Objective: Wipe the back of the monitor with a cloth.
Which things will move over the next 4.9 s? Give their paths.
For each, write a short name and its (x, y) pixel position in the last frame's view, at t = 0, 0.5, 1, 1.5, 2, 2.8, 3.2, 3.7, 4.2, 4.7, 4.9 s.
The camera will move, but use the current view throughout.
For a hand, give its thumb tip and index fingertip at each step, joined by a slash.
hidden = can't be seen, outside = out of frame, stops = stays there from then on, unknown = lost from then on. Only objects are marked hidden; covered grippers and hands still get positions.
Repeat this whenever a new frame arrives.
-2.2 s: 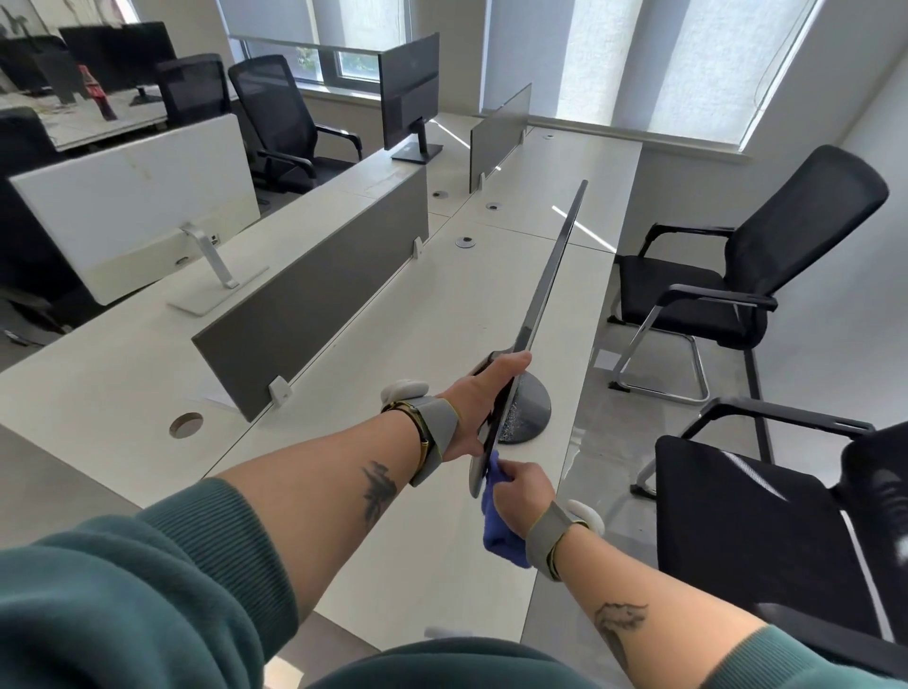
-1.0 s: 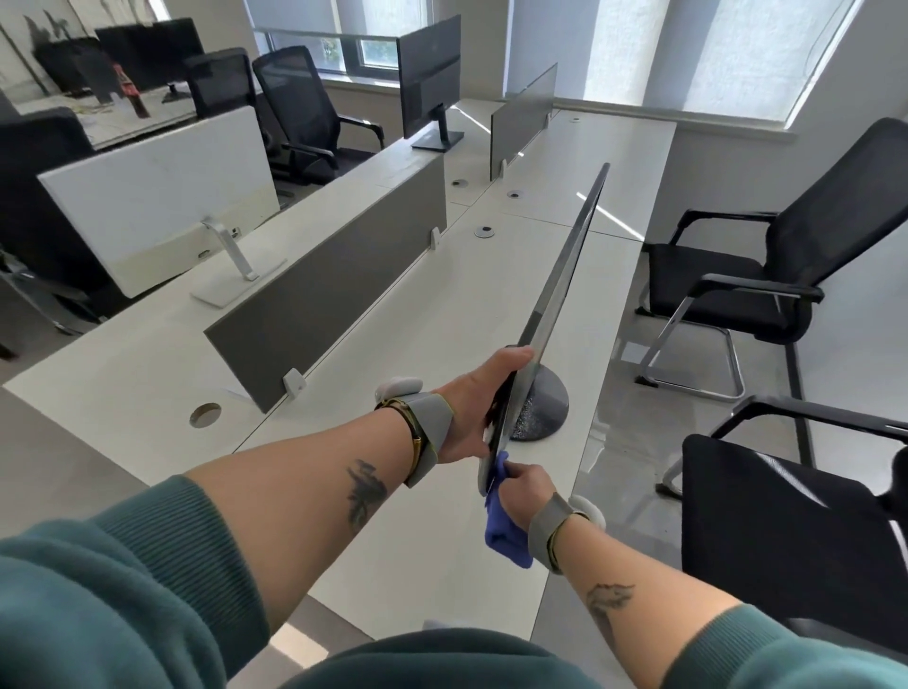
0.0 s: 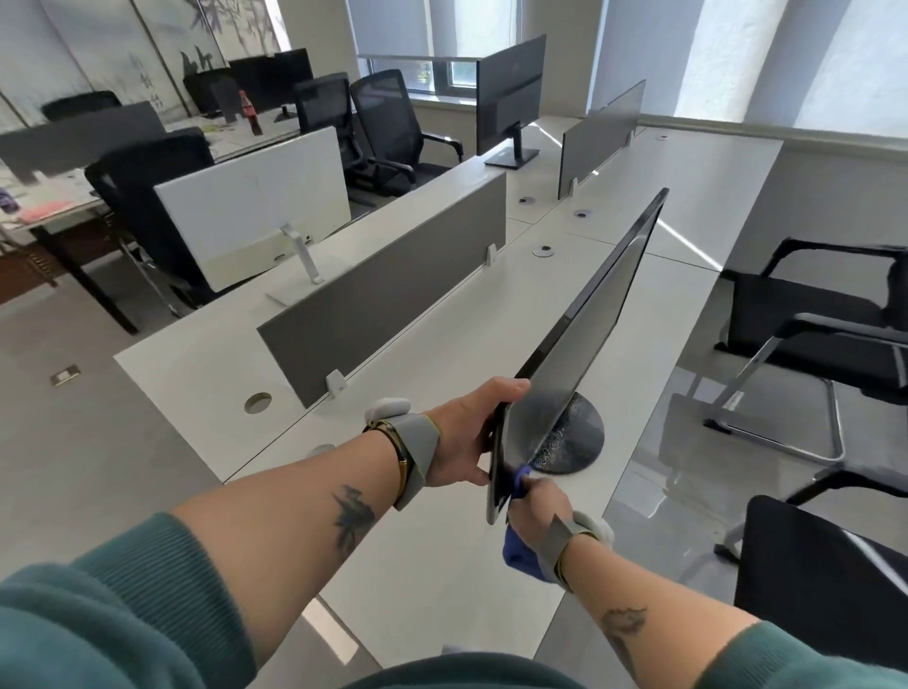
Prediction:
blue cloth: (521, 547) (504, 528) (503, 545) (519, 536) (513, 530) (508, 527) (503, 543) (503, 513) (501, 466) (514, 425) (498, 449)
black monitor with round base: (575, 348) (567, 350) (548, 359) (564, 347) (570, 341) (569, 339) (569, 344) (568, 343) (574, 346) (577, 342) (573, 349)
left hand: (530, 390)/(536, 413) (528, 390)/(549, 418) (526, 394)/(539, 424) (522, 389)/(533, 412) (520, 394)/(530, 414) (519, 397)/(526, 419) (515, 398)/(523, 415) (518, 389)/(527, 410) (518, 384)/(527, 414) (516, 378)/(528, 405) (515, 377)/(527, 408)
right hand: (514, 498)/(510, 500) (517, 486)/(513, 479) (508, 493)/(503, 469) (514, 485)/(508, 492) (519, 474)/(510, 483) (522, 472)/(517, 472) (506, 490)/(502, 492) (501, 478)/(500, 484) (520, 429)/(513, 411) (535, 393)/(535, 380) (515, 421)/(514, 405)

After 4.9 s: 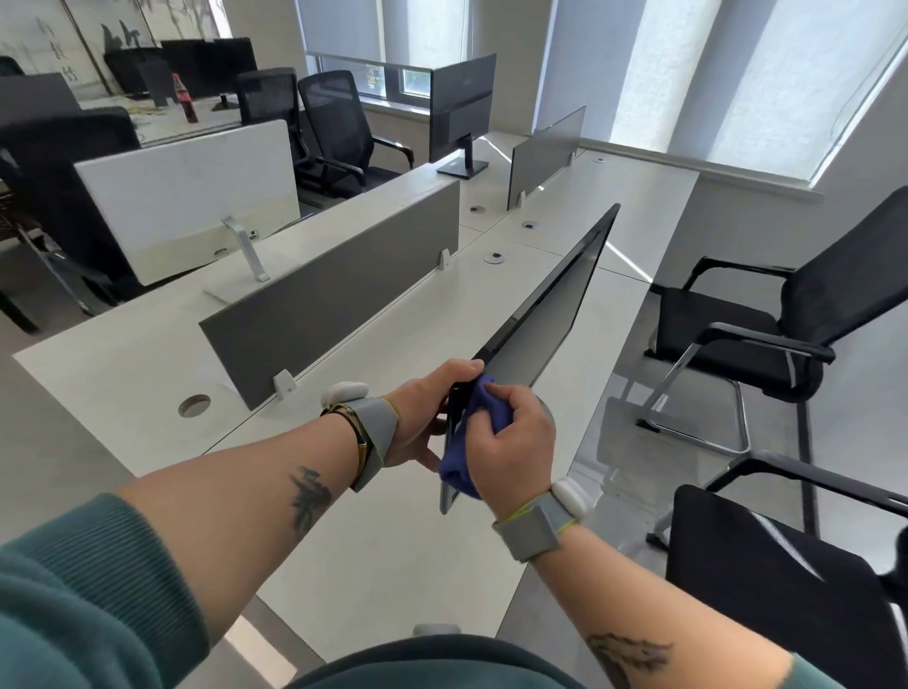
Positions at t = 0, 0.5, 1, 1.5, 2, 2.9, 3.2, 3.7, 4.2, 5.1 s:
blue cloth: (465, 438) (479, 418) (478, 426) (477, 461) (466, 490) (475, 489) (472, 491) (475, 473) (472, 475) (488, 417)
left hand: (483, 366)/(491, 399) (486, 368)/(490, 395) (485, 370)/(492, 397) (485, 369)/(491, 404) (488, 370)/(492, 406) (486, 383)/(483, 407) (485, 386)/(486, 407) (484, 381)/(483, 404) (486, 383)/(482, 406) (483, 375)/(484, 392)
right hand: (482, 410)/(480, 395) (501, 382)/(495, 364) (497, 392)/(497, 378) (488, 420)/(485, 407) (476, 446)/(472, 433) (488, 462)/(483, 447) (491, 463)/(484, 454) (496, 443)/(487, 432) (489, 442)/(484, 429) (510, 381)/(507, 367)

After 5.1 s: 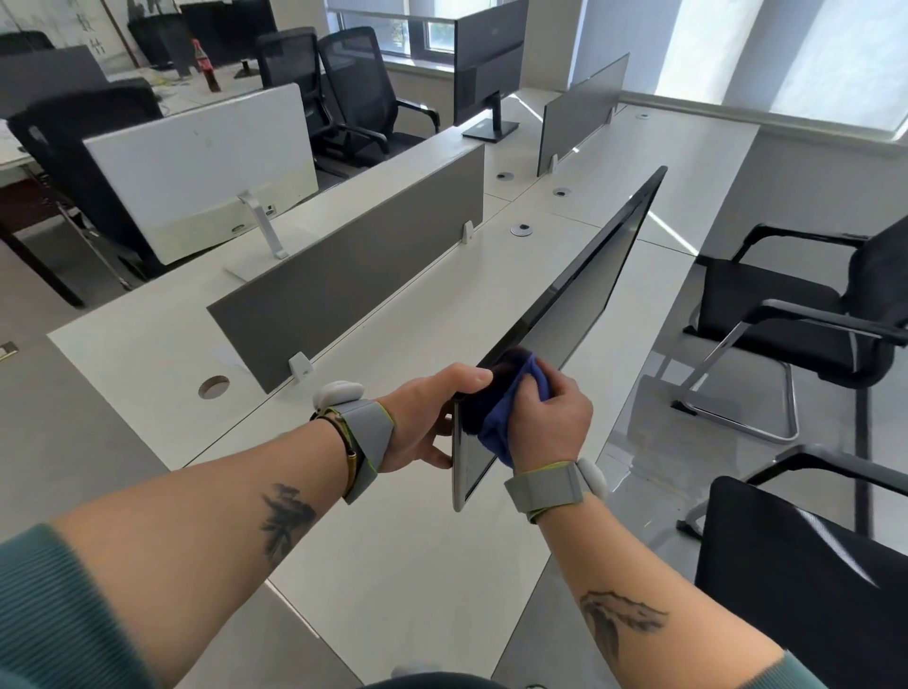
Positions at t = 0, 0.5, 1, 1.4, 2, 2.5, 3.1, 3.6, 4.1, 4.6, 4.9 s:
blue cloth: (504, 415) (501, 422) (496, 445) (500, 421) (501, 415) (507, 390) (519, 386) (539, 356) (550, 327) (504, 433) (488, 474)
black monitor with round base: (558, 324) (558, 325) (557, 329) (560, 328) (562, 329) (575, 327) (580, 325) (588, 317) (587, 308) (572, 327) (573, 329)
left hand: (493, 379)/(498, 392) (496, 380)/(500, 396) (496, 386)/(501, 401) (495, 384)/(503, 400) (499, 375)/(502, 393) (539, 292)/(565, 275) (537, 295)/(551, 268) (539, 296)/(552, 270) (534, 297)/(548, 271) (539, 296)/(549, 271) (553, 300)/(527, 334)
right hand: (529, 376)/(526, 360) (526, 384)/(522, 369) (516, 405)/(514, 393) (527, 378)/(525, 362) (527, 370)/(527, 353) (525, 366)/(534, 338) (531, 375)/(532, 359) (543, 348)/(546, 326) (547, 317)/(547, 301) (514, 423)/(509, 407) (508, 470)/(496, 462)

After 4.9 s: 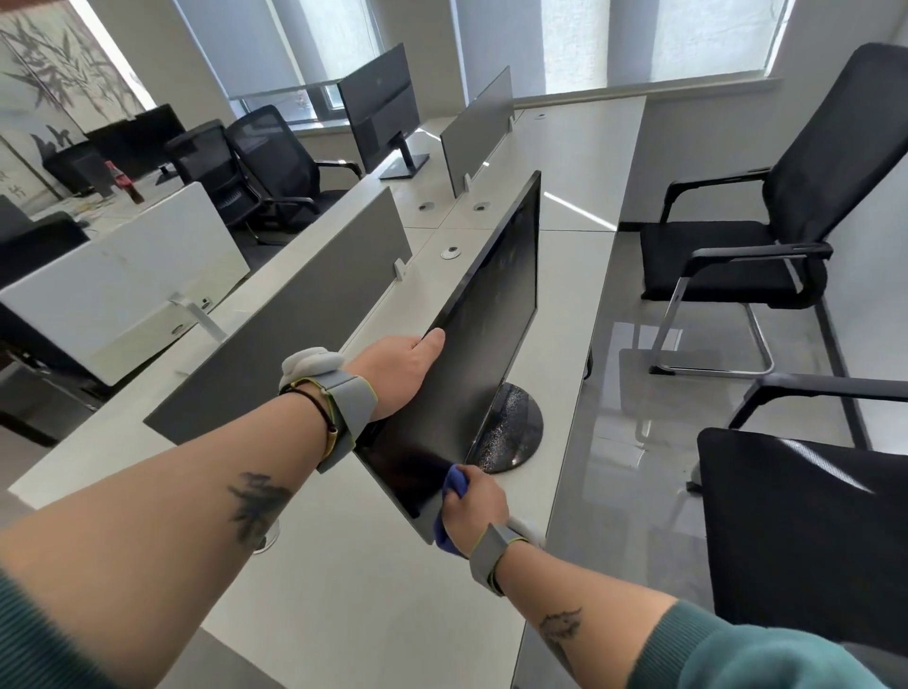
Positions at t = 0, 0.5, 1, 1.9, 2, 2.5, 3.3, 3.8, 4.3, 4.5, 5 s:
blue cloth: (447, 504) (479, 445) (481, 435) (477, 449) (474, 456) (478, 451) (482, 439) (471, 441) (469, 426) (471, 440) (455, 398)
left hand: (438, 328)/(431, 364) (435, 334)/(427, 358) (437, 333)/(434, 359) (433, 334)/(423, 365) (435, 333)/(426, 370) (437, 334)/(421, 373) (438, 331)/(418, 360) (439, 328)/(426, 364) (437, 328)/(418, 362) (435, 330)/(417, 361) (424, 316)/(416, 348)
right hand: (464, 495)/(453, 490) (486, 448)/(470, 440) (489, 438)/(480, 432) (488, 465)/(477, 456) (484, 478)/(472, 465) (495, 489)/(476, 465) (489, 428)/(484, 436) (483, 432)/(475, 436) (476, 417)/(476, 400) (482, 426)/(471, 419) (462, 379)/(452, 380)

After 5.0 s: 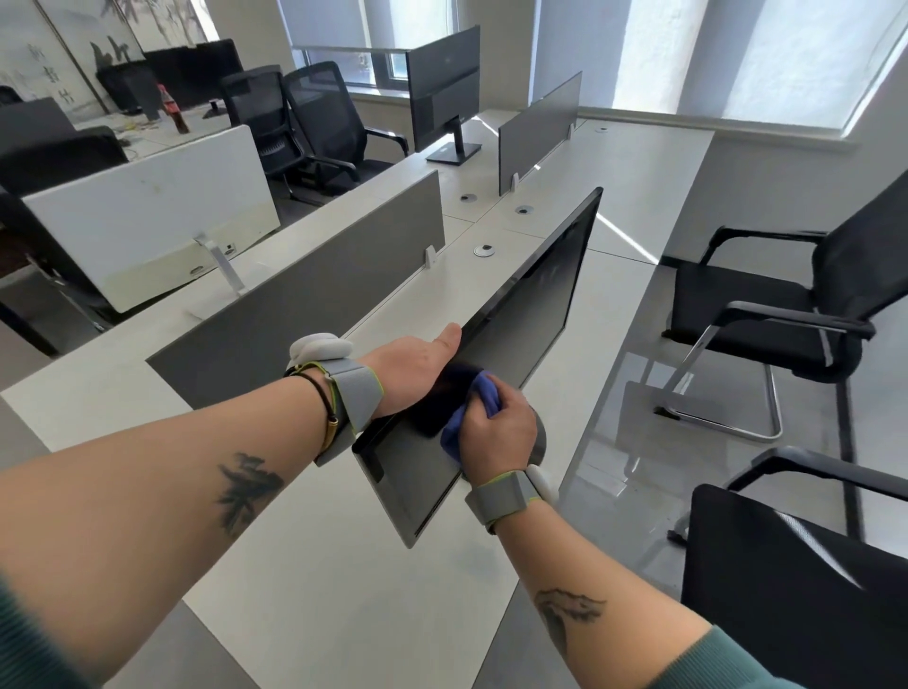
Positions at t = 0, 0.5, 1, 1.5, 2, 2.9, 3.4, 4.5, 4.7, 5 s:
blue cloth: (468, 409) (459, 379) (465, 382) (467, 413) (449, 494) (467, 472) (475, 467) (499, 423) (511, 403) (495, 427)
black monitor with round base: (491, 357) (493, 356) (492, 357) (493, 357) (491, 359) (493, 343) (492, 350) (506, 337) stops
left hand: (457, 320)/(439, 350) (454, 323)/(441, 367) (459, 324)/(443, 356) (462, 329)/(438, 364) (459, 328)/(438, 367) (472, 331)/(435, 371) (473, 334)/(435, 366) (489, 306)/(474, 331) (486, 301)/(468, 318) (489, 304)/(472, 324)
right hand: (480, 391)/(468, 390) (465, 367)/(460, 347) (470, 369)/(474, 347) (474, 401)/(472, 383) (463, 488)/(467, 486) (481, 476)/(483, 470) (480, 463)/(473, 468) (501, 428)/(496, 421) (517, 417)/(512, 418) (505, 431)/(497, 430)

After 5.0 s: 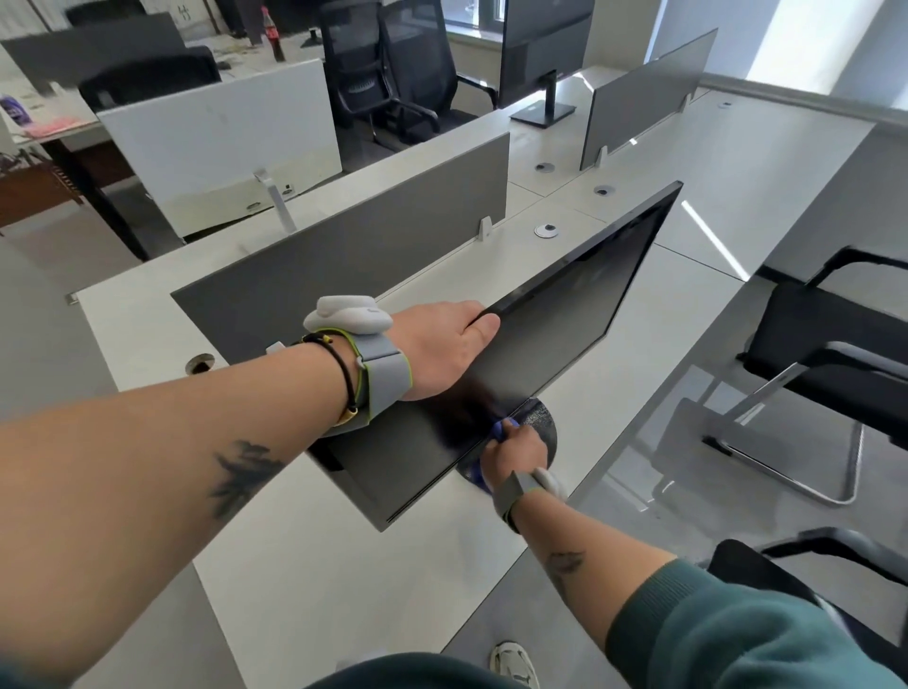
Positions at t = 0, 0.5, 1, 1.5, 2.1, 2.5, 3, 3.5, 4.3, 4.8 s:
blue cloth: (495, 438) (496, 436) (500, 432) (477, 461) (492, 428) (504, 413) (529, 401) (532, 396) (485, 439) (497, 428)
right hand: (504, 445)/(496, 442) (503, 436)/(498, 428) (498, 438)/(497, 432) (491, 443)/(479, 446) (516, 423)/(507, 409) (523, 402)/(525, 399) (529, 407)/(524, 400) (532, 406)/(524, 401) (487, 447)/(484, 440) (493, 435)/(491, 437)

